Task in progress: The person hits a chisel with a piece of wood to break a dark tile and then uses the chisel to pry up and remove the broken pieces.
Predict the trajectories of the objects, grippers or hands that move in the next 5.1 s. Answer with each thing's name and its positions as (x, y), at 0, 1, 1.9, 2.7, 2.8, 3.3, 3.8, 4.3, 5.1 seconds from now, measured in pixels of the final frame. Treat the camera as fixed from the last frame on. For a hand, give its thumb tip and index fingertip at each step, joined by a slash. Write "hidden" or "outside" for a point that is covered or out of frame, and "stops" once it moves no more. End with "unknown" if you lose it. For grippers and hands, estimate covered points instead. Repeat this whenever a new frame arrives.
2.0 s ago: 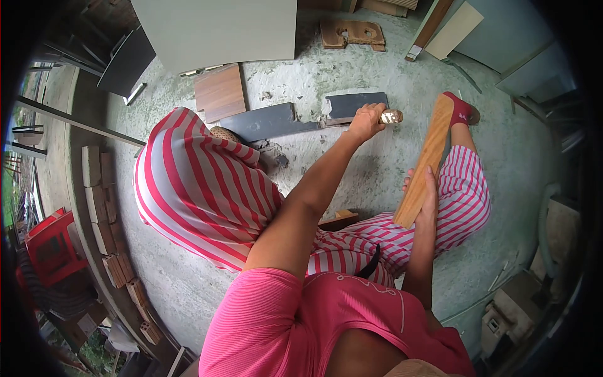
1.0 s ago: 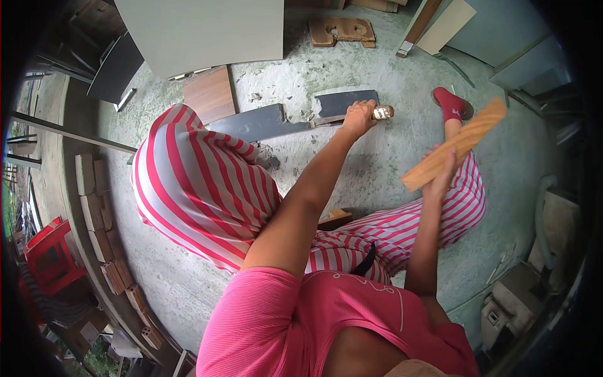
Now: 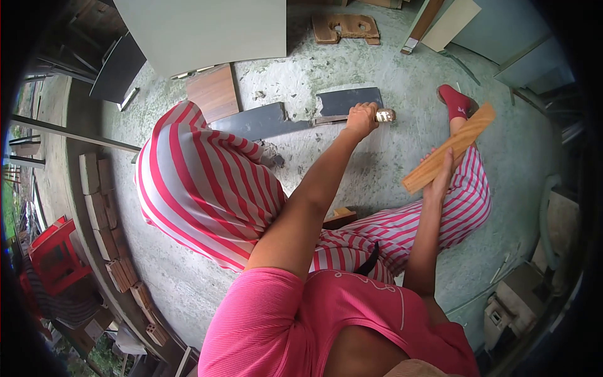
wooden-handled chisel: (358, 117) (355, 118) (350, 117) (335, 105) (323, 97) (294, 87) (353, 123) (354, 124) (351, 120)
long wooden block: (449, 150) (426, 154) (391, 150) (398, 150) (397, 150) (395, 149) (402, 150) (426, 151) (387, 151)
left hand: (375, 120)/(373, 112) (371, 123)/(369, 113) (368, 121)/(365, 111) (353, 106)/(346, 95) (333, 90)/(323, 87) (311, 74)/(301, 76) (370, 127)/(368, 115) stops
right hand: (443, 150)/(440, 146) (424, 152)/(428, 148) (392, 150)/(386, 152) (400, 145)/(392, 148) (398, 145)/(391, 148) (397, 143)/(391, 145) (404, 147)/(400, 145) (423, 154)/(433, 150) (392, 156)/(406, 144)

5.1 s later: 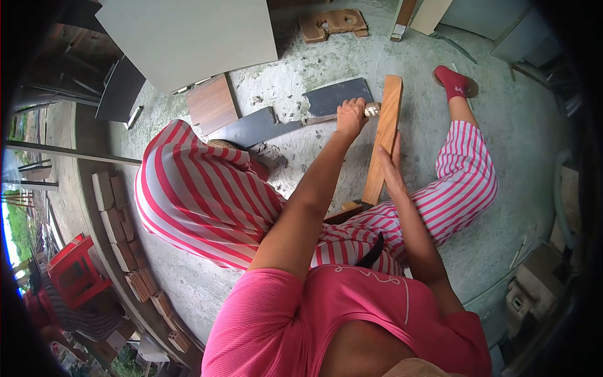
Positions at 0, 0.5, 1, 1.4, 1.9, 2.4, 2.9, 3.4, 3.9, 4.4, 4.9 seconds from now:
wooden-handled chisel: (347, 114) (345, 115) (345, 115) (342, 114) (337, 114) (335, 118) (298, 82) (267, 91) (255, 81) (236, 95) (210, 103)
long wooden block: (384, 139) (384, 140) (386, 139) (431, 139) (428, 132) (386, 142) (399, 144) (391, 139) (396, 136) (400, 128) (400, 128)
left hand: (367, 118)/(364, 106) (365, 118)/(361, 106) (362, 117)/(358, 107) (360, 116)/(357, 105) (355, 115)/(351, 105) (353, 122)/(349, 112) (310, 79)/(304, 77) (268, 68)/(262, 74) (261, 57)/(254, 62) (237, 70)/(231, 76) (208, 80)/(205, 85)
right hand: (389, 144)/(403, 131) (389, 144)/(402, 134) (389, 146)/(406, 134) (425, 139)/(432, 137) (420, 133)/(423, 126) (385, 141)/(386, 133) (401, 140)/(395, 140) (394, 135)/(396, 132) (381, 146)/(403, 130) (309, 134)/(307, 114) (297, 132)/(296, 120)

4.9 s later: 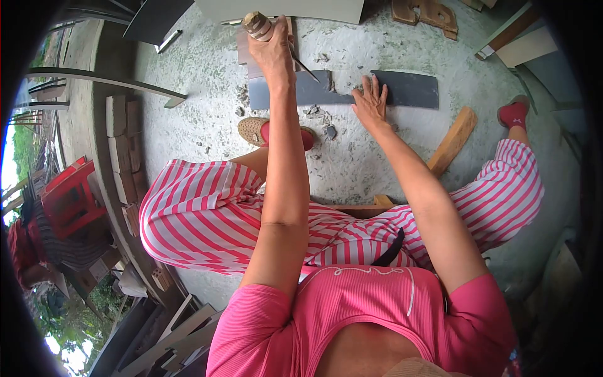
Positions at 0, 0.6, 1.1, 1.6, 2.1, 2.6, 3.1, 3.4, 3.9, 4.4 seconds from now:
wooden-handled chisel: (277, 45) (267, 40) (274, 37) (294, 39) (274, 39) (230, 52) (244, 50) (246, 49) (245, 51) (267, 50)
long notched dark tile piece: (300, 90) (297, 95) (316, 97) (320, 90) (317, 89) (311, 91) (311, 92) (310, 93) (307, 91) (313, 92)
left hand: (283, 18)/(276, 23) (268, 13)/(259, 19) (279, 8)/(269, 14) (301, 12)/(291, 17) (276, 8)/(268, 17) (207, 27)/(205, 37) (228, 24)/(226, 39) (229, 24)/(227, 37) (228, 24)/(227, 39) (262, 23)/(256, 33)
right hand: (354, 106)/(357, 93) (344, 118)/(349, 107) (370, 109)/(365, 115) (398, 107)/(396, 101) (365, 104)/(362, 86) (369, 102)/(362, 88) (373, 108)/(372, 94) (376, 107)/(366, 90) (372, 96)/(358, 79) (370, 101)/(364, 84)

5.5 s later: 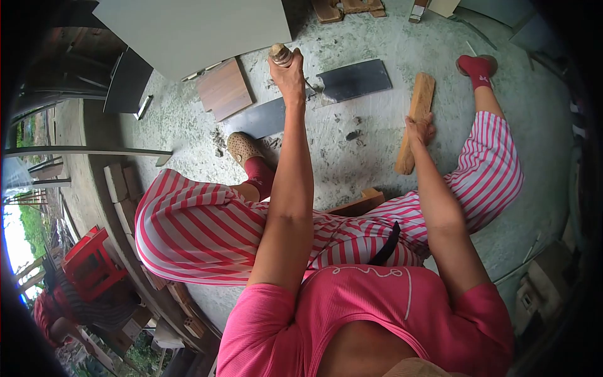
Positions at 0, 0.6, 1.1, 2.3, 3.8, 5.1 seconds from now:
wooden-handled chisel: (292, 70) (289, 66) (300, 66) (309, 64) (294, 71) (295, 79)
long wooden block: (416, 121) (415, 107) (385, 131) (340, 89) (383, 132) (388, 124)
left hand: (295, 50)/(287, 52) (299, 56)/(287, 57) (312, 61)/(299, 54) (324, 61)/(316, 53) (304, 65)/(295, 62) (308, 67)/(296, 68)
right hand: (405, 118)/(432, 114) (412, 100)/(420, 103) (396, 121)/(381, 126) (344, 100)/(355, 64) (389, 129)/(382, 131) (394, 118)/(382, 127)

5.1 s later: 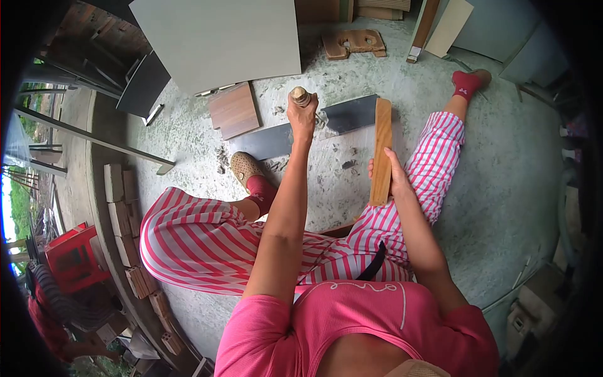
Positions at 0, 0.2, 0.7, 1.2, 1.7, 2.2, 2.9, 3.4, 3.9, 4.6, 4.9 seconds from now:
wooden-handled chisel: (302, 106) (313, 123) (302, 104) (289, 100) (292, 99) (291, 100) (293, 101) (293, 100) (294, 101) (301, 109) (326, 132)
long wooden block: (382, 152) (378, 151) (374, 150) (373, 150) (370, 151) (368, 151) (312, 61) (301, 58) (297, 89) (320, 97) (373, 122)
left hand: (315, 95)/(304, 96) (320, 102)/(310, 102) (314, 94)/(303, 94) (294, 85)/(284, 86) (302, 97)/(291, 93) (300, 99)/(291, 93) (303, 98)/(296, 94) (302, 98)/(296, 95) (306, 96)/(298, 91) (311, 106)/(303, 101) (333, 135)/(328, 125)
right hand: (387, 147)/(375, 155) (382, 147)/(372, 158) (376, 149)/(371, 151) (375, 150)/(371, 150) (371, 151)/(370, 148) (369, 152)/(370, 147) (303, 79)/(317, 21) (266, 59)/outside (302, 105)/(300, 65) (327, 116)/(335, 76) (375, 130)/(386, 108)

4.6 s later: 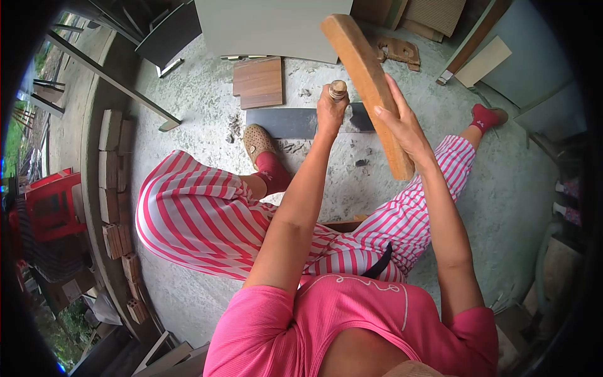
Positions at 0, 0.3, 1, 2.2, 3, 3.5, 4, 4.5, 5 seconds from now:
wooden-handled chisel: (337, 97) (356, 126) (359, 136) (330, 83) (336, 84) stops
long wooden block: (373, 90) (408, 129) (421, 167) (411, 162) (409, 161) (422, 66) (368, 89) (363, 90) (482, 44)
left hand: (348, 97)/(341, 90) (361, 130)/(360, 119) (367, 149)/(371, 142) (341, 77)/(334, 78) (349, 82)/(342, 82) (350, 85)/(343, 82) (352, 85)/(346, 78) (351, 86)/(346, 81) (350, 87)/(344, 83)
right hand: (378, 110)/(390, 76) (411, 136)/(421, 119) (427, 165)/(418, 165) (416, 159)/(405, 165) (414, 158)/(403, 165) (428, 75)/(429, 37) (373, 94)/(380, 64) (376, 93)/(386, 58) (465, 25)/outside

